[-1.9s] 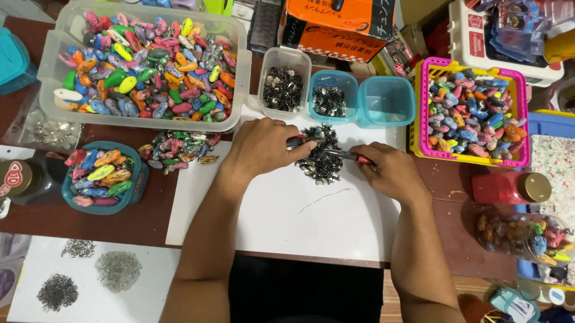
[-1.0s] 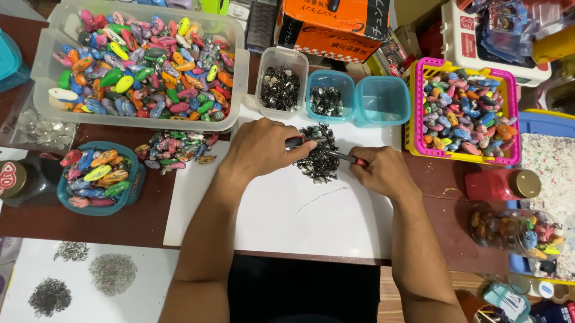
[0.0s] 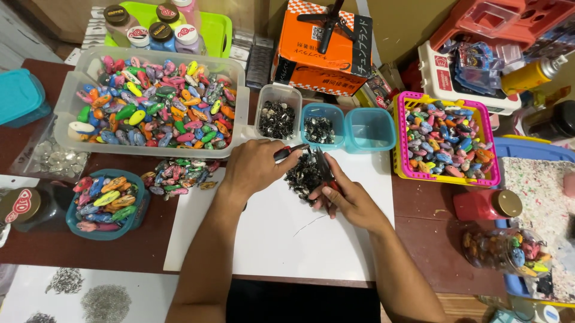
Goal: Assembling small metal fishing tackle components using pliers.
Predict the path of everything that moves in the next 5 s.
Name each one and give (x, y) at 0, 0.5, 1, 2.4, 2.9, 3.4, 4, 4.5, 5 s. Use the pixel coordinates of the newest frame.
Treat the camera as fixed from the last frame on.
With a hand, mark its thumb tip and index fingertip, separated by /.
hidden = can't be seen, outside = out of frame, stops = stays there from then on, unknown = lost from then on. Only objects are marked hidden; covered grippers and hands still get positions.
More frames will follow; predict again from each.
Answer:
red handled needle-nose pliers: (327, 176) (325, 181) (323, 184) (323, 183) (322, 184) (322, 184) (323, 181) (324, 178) (343, 179)
right hand: (326, 190)/(323, 154) (325, 193)/(321, 156) (324, 196)/(318, 159) (324, 195)/(318, 159) (323, 196)/(318, 159) (323, 197)/(318, 159) (323, 192)/(321, 157) (326, 189)/(327, 155) (341, 189)/(347, 147)

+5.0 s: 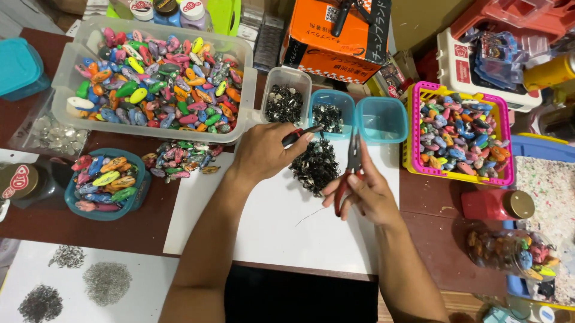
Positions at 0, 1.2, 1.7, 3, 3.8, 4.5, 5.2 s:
red handled needle-nose pliers: (352, 168) (334, 172) (334, 172) (334, 172) (336, 170) stops
right hand: (350, 178)/(359, 136) (332, 185)/(334, 141) (331, 184)/(334, 141) (331, 185)/(333, 142) (334, 184)/(337, 141) stops

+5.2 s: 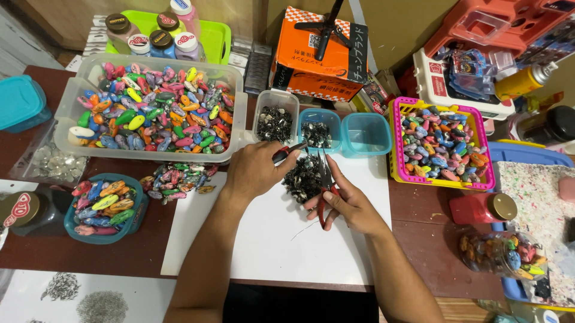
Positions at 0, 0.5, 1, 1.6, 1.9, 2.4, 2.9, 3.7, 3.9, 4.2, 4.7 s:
black and red handled pliers: (284, 153) (284, 154) (287, 159) (290, 164) (291, 165) (293, 166) (291, 164) (287, 159) (279, 150) (271, 138) (275, 138)
red handled needle-nose pliers: (327, 184) (335, 179) (349, 172) (344, 181) (341, 183) (341, 185) (343, 183) (348, 176) (348, 175) (347, 174) (347, 170)
left hand: (297, 153)/(282, 158) (297, 153)/(280, 160) (303, 159)/(284, 166) (305, 165)/(285, 171) (305, 167)/(285, 172) (307, 168)/(286, 173) (306, 166)/(286, 170) (301, 159)/(282, 167) (291, 149)/(274, 161) (278, 141)/(263, 151) (282, 143)/(264, 150)
right hand: (326, 197)/(327, 156) (333, 192)/(336, 153) (347, 182)/(343, 154) (341, 188)/(332, 171) (341, 188)/(331, 173) (344, 190)/(333, 175) (343, 188)/(332, 173) (342, 184)/(338, 168) (340, 183)/(337, 166) (340, 182)/(337, 166) (344, 182)/(339, 172)

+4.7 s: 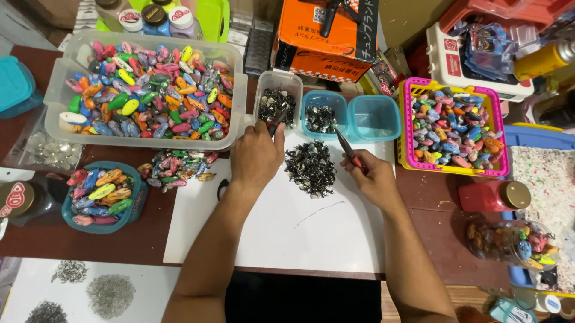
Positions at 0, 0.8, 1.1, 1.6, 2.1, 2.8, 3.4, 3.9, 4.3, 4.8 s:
black and red handled pliers: (276, 122) (305, 149) (304, 149) (304, 151) (307, 148) (300, 143) (299, 142) (299, 142) (310, 150) (323, 160)
red handled needle-nose pliers: (351, 154) (356, 141) (359, 146) (359, 146) (358, 147) (344, 163) (347, 152) (356, 146) (369, 143) (374, 142)
left hand: (283, 128)/(265, 135) (303, 158)/(294, 160) (303, 155)/(297, 156) (301, 158)/(296, 156) (308, 156)/(301, 154) (305, 151)/(296, 153) (306, 149)/(298, 151) (307, 150)/(300, 151) (317, 159)/(316, 155) (326, 166)/(328, 155)
right hand: (349, 167)/(343, 156) (344, 155)/(345, 150) (342, 153)/(344, 149) (342, 153)/(343, 150) (340, 155)/(342, 151) (338, 170)/(340, 163) (339, 165)/(340, 162) (342, 166)/(340, 158) stops

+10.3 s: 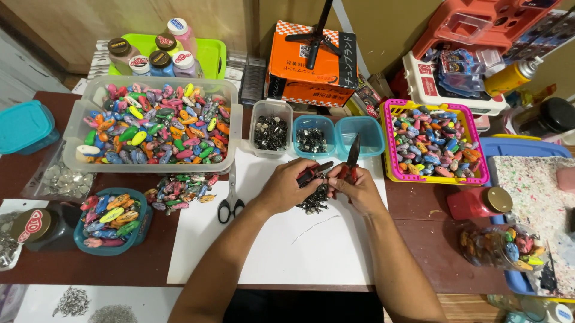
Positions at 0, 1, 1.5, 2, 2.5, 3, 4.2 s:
black and red handled pliers: (311, 174) (309, 172) (309, 172) (305, 166) (306, 170) (299, 163) (305, 170)
left hand: (317, 182)/(318, 168) (315, 178)/(318, 166) (315, 182)/(319, 168) (314, 176)/(315, 163) (316, 176)/(317, 166) (312, 168)/(313, 159) (316, 176)/(317, 168)

